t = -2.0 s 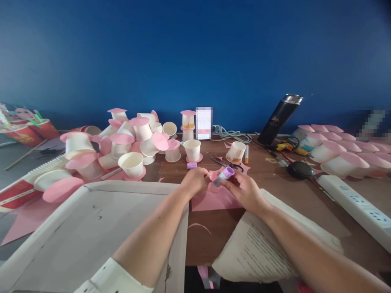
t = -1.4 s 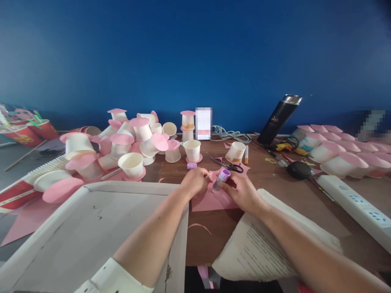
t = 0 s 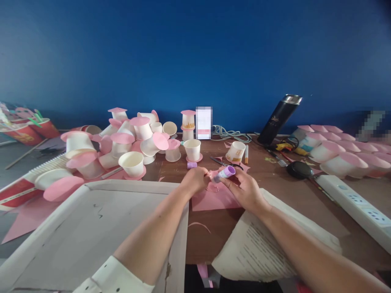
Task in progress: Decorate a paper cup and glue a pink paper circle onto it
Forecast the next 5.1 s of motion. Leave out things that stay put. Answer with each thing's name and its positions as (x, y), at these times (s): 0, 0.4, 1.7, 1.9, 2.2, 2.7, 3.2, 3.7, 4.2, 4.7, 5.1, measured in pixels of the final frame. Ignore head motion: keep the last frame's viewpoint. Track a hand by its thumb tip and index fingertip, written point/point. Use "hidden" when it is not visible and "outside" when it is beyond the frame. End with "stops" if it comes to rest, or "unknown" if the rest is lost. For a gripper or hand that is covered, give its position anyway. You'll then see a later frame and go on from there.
purple and white glue stick: (224, 174) (219, 176) (225, 181) (224, 180) (225, 180) (217, 182) stops
pink paper circle: (213, 177) (211, 175) (211, 158) (212, 159) (213, 160) (222, 171) (228, 164) (226, 164) stops
left hand: (207, 177)/(206, 184) (208, 175)/(207, 183) (207, 160)/(207, 165) (207, 161)/(207, 166) (207, 162)/(207, 167) (217, 171)/(216, 171) (211, 160)/(210, 156) (219, 166)/(218, 169) (222, 167)/(220, 173) stops
right hand: (221, 178)/(220, 170) (218, 180)/(214, 175) (225, 173)/(224, 170) (225, 173)/(224, 168) (225, 174)/(226, 165) (233, 164)/(226, 177) (231, 167)/(235, 174) (230, 168)/(235, 178) stops

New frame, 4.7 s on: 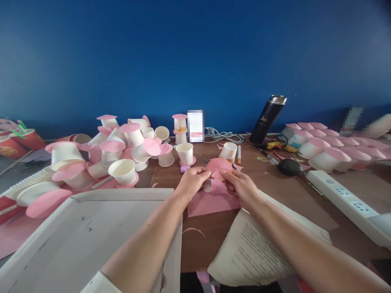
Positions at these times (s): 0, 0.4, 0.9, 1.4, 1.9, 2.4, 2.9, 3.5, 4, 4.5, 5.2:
pink paper circle: (219, 168) (219, 169) (219, 168) (220, 168) (220, 168) (223, 170) (224, 171) (219, 168) (224, 173) (223, 172) (226, 175)
left hand: (213, 171)/(214, 175) (212, 171)/(213, 174) (213, 172)/(213, 176) (216, 174)/(214, 174) (218, 175)/(213, 169) (221, 175)/(215, 178) (222, 176)/(216, 181) (218, 174)/(213, 181) (221, 179)/(215, 185) (218, 178)/(214, 182) (222, 183)/(217, 187)
right hand: (222, 169)/(225, 178) (223, 169)/(225, 179) (222, 170)/(226, 180) (222, 171)/(225, 180) (219, 173)/(220, 175) (218, 174)/(218, 175) (218, 175)/(215, 175) (224, 169)/(221, 171) (222, 173)/(221, 173) (225, 169)/(221, 170) (224, 175)/(221, 165)

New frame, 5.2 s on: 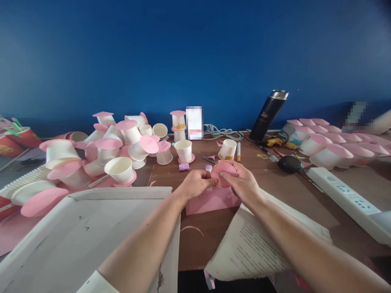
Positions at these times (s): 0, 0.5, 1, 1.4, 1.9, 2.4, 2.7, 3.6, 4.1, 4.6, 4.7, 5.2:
pink paper circle: (224, 173) (225, 174) (218, 168) (224, 174) (223, 176) (223, 176) (204, 164) (192, 169) stops
white paper cup with yellow print: (227, 150) (227, 150) (227, 150) (227, 150) (227, 150) (227, 150) (227, 150) (227, 150) (227, 150) (227, 150) (224, 152) (212, 147)
left hand: (220, 180)/(216, 184) (221, 182)/(216, 186) (214, 176)/(211, 180) (215, 179)/(213, 183) (216, 182)/(216, 184) (217, 181)/(214, 183) (197, 169)/(194, 175) (178, 154)/(180, 149) (181, 155)/(182, 145) (184, 159)/(187, 155) stops
right hand: (222, 172)/(219, 162) (220, 171)/(220, 163) (232, 161)/(232, 156) (222, 172)/(220, 157) (224, 174)/(216, 158) (227, 167)/(226, 154) (232, 163)/(232, 152) (227, 167)/(227, 156) (246, 148)/(249, 143) (226, 131)/(223, 125) (222, 134)/(223, 125) (216, 130)/(225, 116)

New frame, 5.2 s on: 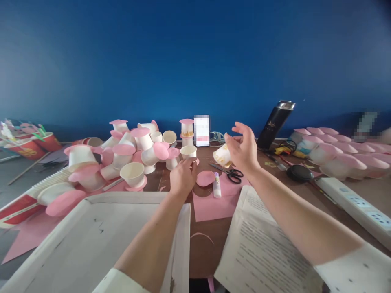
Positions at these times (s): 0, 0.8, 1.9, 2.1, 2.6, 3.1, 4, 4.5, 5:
purple and white glue stick: (217, 186) (217, 186) (217, 186) (217, 186) (217, 186) (217, 186) (227, 169) (232, 173) (233, 171)
white paper cup with yellow print: (223, 155) (206, 195) (207, 186) stops
left hand: (194, 163)/(196, 161) (197, 174)/(201, 171) (206, 197)/(210, 181) (207, 198)/(212, 179) (207, 197)/(212, 180) (208, 198)/(210, 181) stops
right hand: (226, 139)/(234, 125) (206, 179)/(208, 162) (217, 184)/(206, 167) (217, 184)/(205, 169) (216, 182)/(206, 169) (219, 173)/(222, 166) (228, 167)/(226, 169) (228, 175)/(231, 172) (228, 173)/(232, 171)

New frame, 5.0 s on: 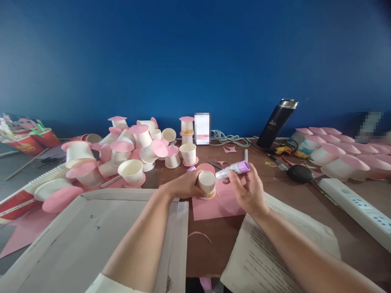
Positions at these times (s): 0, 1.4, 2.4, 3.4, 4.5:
white paper cup with yellow print: (206, 184) hidden (211, 179) (212, 178) hidden

